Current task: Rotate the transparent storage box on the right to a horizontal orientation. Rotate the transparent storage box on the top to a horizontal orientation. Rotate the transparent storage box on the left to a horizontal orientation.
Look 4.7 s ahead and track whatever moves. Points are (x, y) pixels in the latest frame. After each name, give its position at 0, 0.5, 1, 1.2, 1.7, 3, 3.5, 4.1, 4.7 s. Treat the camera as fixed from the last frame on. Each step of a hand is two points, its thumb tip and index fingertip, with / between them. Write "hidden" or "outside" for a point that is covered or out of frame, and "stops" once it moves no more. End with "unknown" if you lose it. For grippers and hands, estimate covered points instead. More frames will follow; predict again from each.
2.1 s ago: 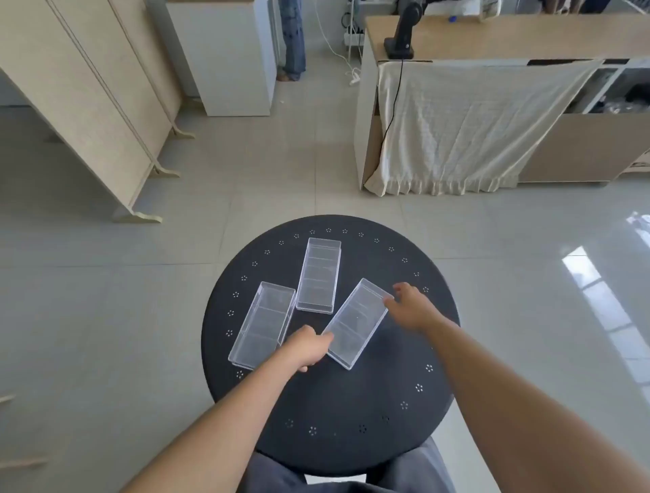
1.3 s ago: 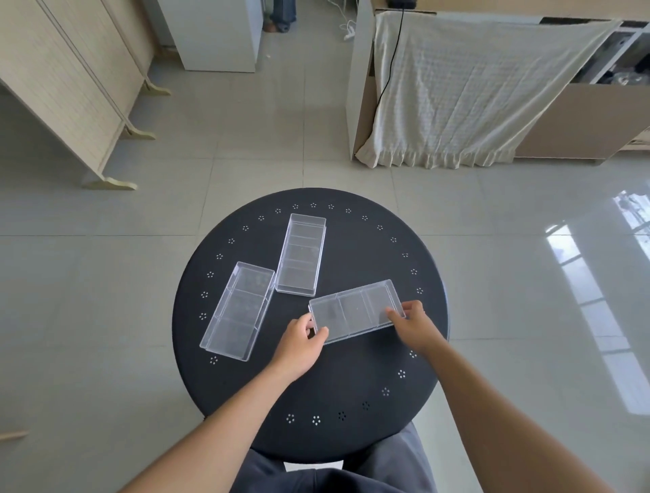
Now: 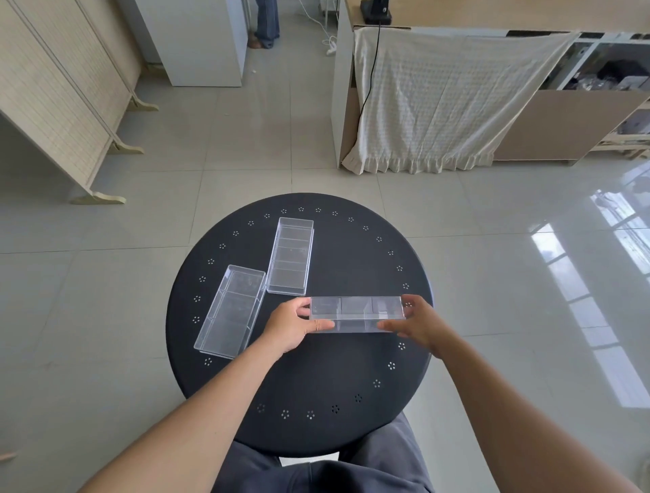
clear plastic storage box: (290, 256) (290, 256) (290, 256) (290, 256) (295, 254) (310, 251) (324, 258) stops
left hand: (332, 324)/(313, 301) (318, 322)/(314, 315) (300, 306)/(289, 299) (288, 283)/(291, 307) (288, 274)/(275, 292) (283, 270)/(272, 263) (295, 274)/(298, 263) (245, 289)/(208, 278) (230, 331)/(202, 293)
right hand: (375, 324)/(400, 302) (389, 308)/(399, 305) (381, 298)/(396, 282) (352, 264)/(366, 248) (318, 229)/(332, 221) (339, 242)/(349, 233) (345, 248)/(360, 235) (297, 248)/(302, 228) (254, 292)/(265, 274)

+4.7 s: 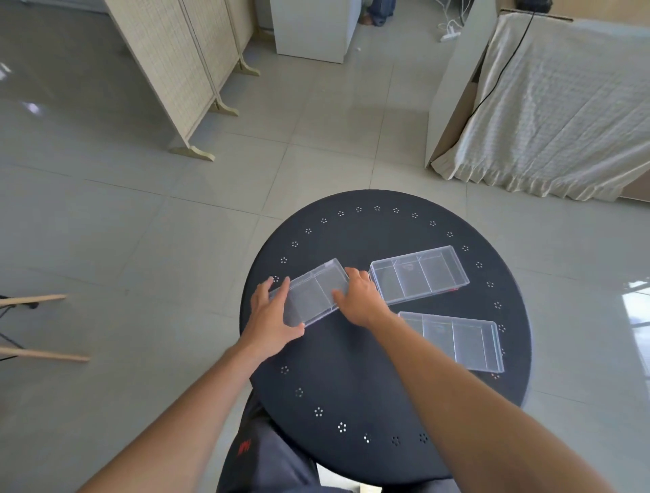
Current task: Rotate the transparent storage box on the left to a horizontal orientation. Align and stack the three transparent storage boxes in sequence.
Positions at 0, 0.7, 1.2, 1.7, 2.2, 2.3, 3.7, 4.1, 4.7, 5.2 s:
clear plastic storage box: (418, 274) (418, 274) (418, 274) (418, 274) (418, 274) (418, 274) (413, 273) (405, 276) (348, 279) (328, 275)
clear plastic storage box: (312, 294) (319, 284) (322, 291) (320, 288) (323, 260) (324, 252) (332, 231) stops
left hand: (304, 326)/(284, 278) (281, 315)/(276, 294) (276, 296)/(276, 281) (282, 304)/(280, 279) (281, 288)/(288, 257) (283, 280)/(290, 249) (377, 267)/(381, 253) (381, 289)/(377, 270) (325, 290)/(318, 269) (308, 289)/(297, 265)
right hand: (335, 292)/(348, 274) (348, 311)/(362, 294) (354, 301)/(370, 287) (345, 309)/(350, 279) (349, 278)/(352, 259) (350, 270)/(353, 253) (429, 266)/(441, 251) (425, 285)/(433, 264) (374, 293)/(375, 272) (352, 294)/(354, 268)

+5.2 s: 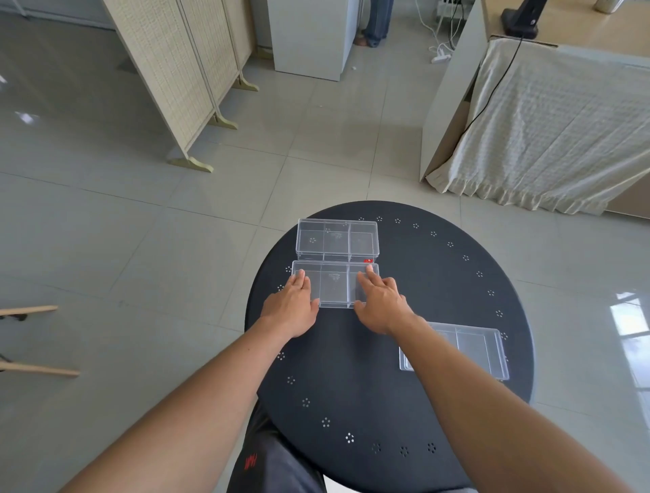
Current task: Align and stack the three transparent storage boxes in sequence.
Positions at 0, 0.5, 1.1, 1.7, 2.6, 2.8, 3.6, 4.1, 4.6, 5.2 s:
clear plastic storage box: (454, 351) (454, 351) (446, 351) (405, 351) (334, 345) (334, 347) (335, 345) (335, 346) (334, 334) (336, 323)
left hand: (315, 297)/(304, 274) (341, 297)/(332, 270) (421, 368)/(425, 334) (385, 375)/(379, 333) (313, 362)/(303, 328) (301, 338)/(301, 317) (306, 327)/(301, 295) (310, 355)/(304, 322) (315, 347)/(302, 315) (316, 334)/(306, 303)
right hand: (359, 302)/(360, 276) (381, 303)/(384, 275) (469, 356)/(477, 332) (427, 374)/(433, 341) (359, 369)/(361, 339) (361, 354)/(364, 329) (374, 334)/(385, 307) (355, 364)/(364, 329) (355, 359)/(361, 327) (356, 349)/(362, 317)

